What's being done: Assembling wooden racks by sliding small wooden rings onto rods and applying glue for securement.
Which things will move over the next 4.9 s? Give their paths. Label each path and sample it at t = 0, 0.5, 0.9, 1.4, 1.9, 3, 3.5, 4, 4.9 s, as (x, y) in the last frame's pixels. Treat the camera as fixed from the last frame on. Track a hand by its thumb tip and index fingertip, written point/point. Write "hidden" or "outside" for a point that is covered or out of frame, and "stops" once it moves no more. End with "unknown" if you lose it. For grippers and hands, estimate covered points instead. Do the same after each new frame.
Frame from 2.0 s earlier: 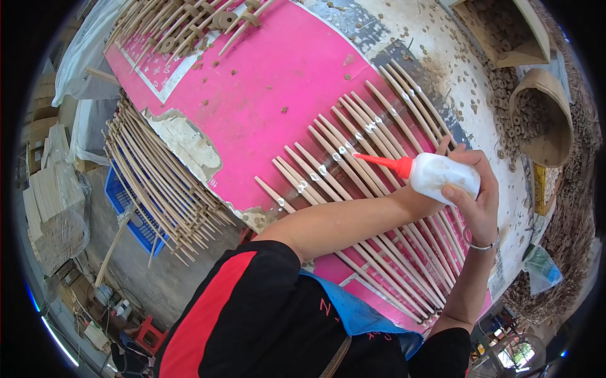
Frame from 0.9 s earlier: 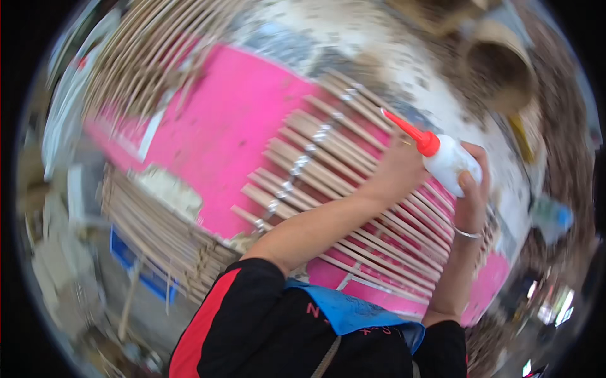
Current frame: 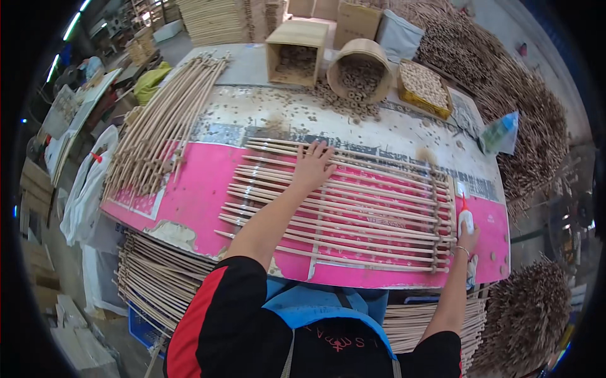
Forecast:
left hand: (337, 166)/(334, 146) (342, 164)/(339, 144) (296, 151)/(291, 130) (202, 226)/(196, 211) (203, 227)/(197, 214) (215, 175)/(203, 150) (226, 130)/(225, 111) (261, 119)/(255, 89) (273, 107)/(273, 85)
right hand: (468, 222)/(478, 225) (414, 242)/(413, 235) (375, 155)/(368, 151) (324, 36)/(318, 46) (308, 52)/(311, 49) (306, 41)/(299, 45) (351, 141)/(352, 119) (306, 124)/(307, 95) (278, 106)/(282, 84)

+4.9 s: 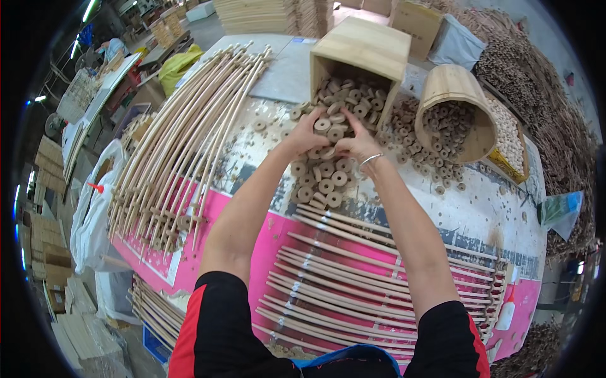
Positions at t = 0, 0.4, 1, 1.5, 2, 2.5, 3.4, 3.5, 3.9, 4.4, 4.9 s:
handful of wooden rings: (331, 128) (293, 157) (227, 258) (226, 268) (220, 247) stops
small wooden ring: (402, 222) (402, 222) (402, 222) (402, 222) (402, 222) (402, 222) (399, 219) (383, 203) (339, 196) (303, 162) (295, 180)
long wooden rod: (407, 236) (407, 236) (407, 236) (407, 236) (407, 236) (416, 233) (408, 233) (408, 233) (409, 232) (413, 229) (411, 218)
left hand: (327, 144)/(327, 108) (291, 177)/(291, 133) (233, 269)/(216, 237) (217, 278)/(211, 253) (323, 209)/(334, 191) (331, 193)/(333, 184) (386, 218)/(399, 213) (373, 205)/(384, 197) (328, 199)/(341, 189) (293, 166)/(298, 155) (286, 175)/(296, 168)
right hand: (335, 147)/(340, 110) (301, 185)/(295, 134) (239, 274)/(229, 228) (256, 270)/(229, 246) (415, 229)/(412, 216) (433, 233)/(431, 224) (443, 247)/(442, 241) (441, 246)/(441, 241) (442, 245)/(442, 240) (446, 243)/(446, 238) (451, 236)/(451, 231)

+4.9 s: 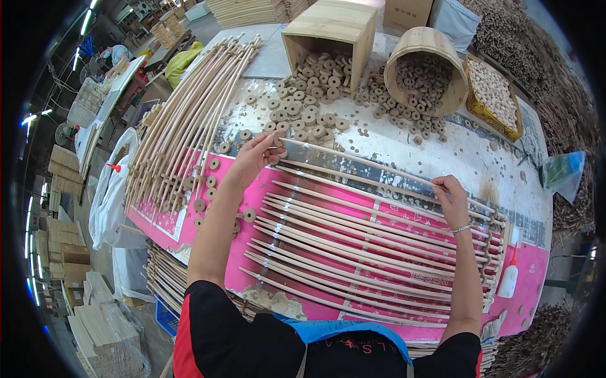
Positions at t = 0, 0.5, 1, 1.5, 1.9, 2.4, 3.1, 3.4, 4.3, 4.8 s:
small wooden ring: (278, 139) (304, 145) (312, 146) (313, 151) stops
small wooden ring: hidden hidden hidden hidden hidden hidden (315, 128) (297, 124) (273, 156) (291, 157)
long wooden rod: (393, 171) (398, 176) (412, 181) (399, 178) (398, 178) (399, 177) (401, 178) stops
left hand: (271, 136)/(281, 131) (303, 144)/(281, 123) (302, 144)/(285, 121) (304, 154)/(308, 134) (309, 160)/(312, 146) (308, 161)/(312, 146) (316, 137)/(318, 123) (295, 130)/(294, 122) (264, 151)/(271, 152) (287, 152)/(292, 155)
right hand: (436, 189)/(436, 184) (432, 195)/(434, 188) (424, 190)/(427, 187) (427, 190)/(428, 188) (427, 190)/(429, 187) (428, 187)/(431, 186) (430, 189)/(432, 183) (422, 199)/(424, 194) stops

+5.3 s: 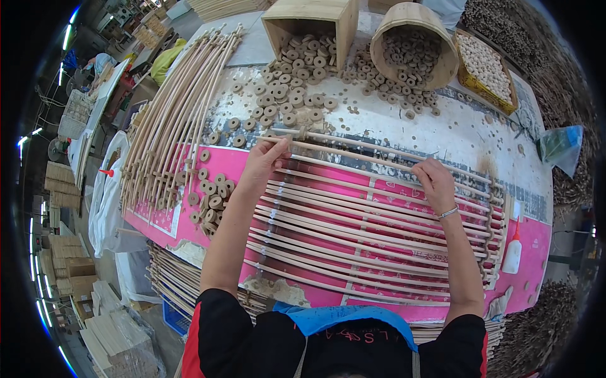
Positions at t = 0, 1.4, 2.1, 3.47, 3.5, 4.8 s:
white glue bottle with red nozzle: (512, 255) (508, 248) (351, 163) (519, 243) (518, 246) (513, 251)
small wooden ring: (287, 143) (259, 145) (278, 145) (274, 145) (274, 145) (296, 145)
long wooden rod: (383, 162) (383, 164) (419, 174) (388, 166) stops
left hand: (282, 139)/(288, 142) (255, 154)/(263, 131) (278, 158)/(282, 134) (267, 156)/(275, 135) (267, 156)/(274, 135) (291, 156)/(298, 134)
right hand: (413, 172)/(417, 169) (504, 242)/(519, 242) (361, 179)/(369, 147) (509, 241)/(522, 238) (509, 245)/(522, 243) (427, 176)/(430, 172)

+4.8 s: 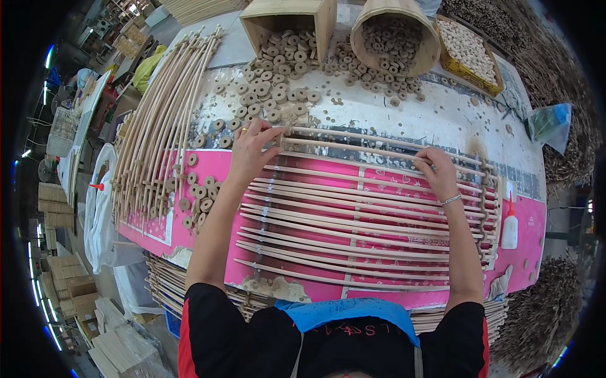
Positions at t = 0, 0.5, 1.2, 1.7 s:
small wooden ring: (289, 130) (289, 130) (290, 114) hidden
long wooden rod: (381, 139) (381, 139) (382, 124) (380, 127)
left hand: (278, 152)/(283, 130) (283, 153)/(288, 132) (270, 103)/(268, 94) (302, 109)/(292, 101)
right hand: (417, 162)/(419, 158) (416, 162)/(420, 156) (418, 135)/(420, 132) (411, 137)/(413, 133)

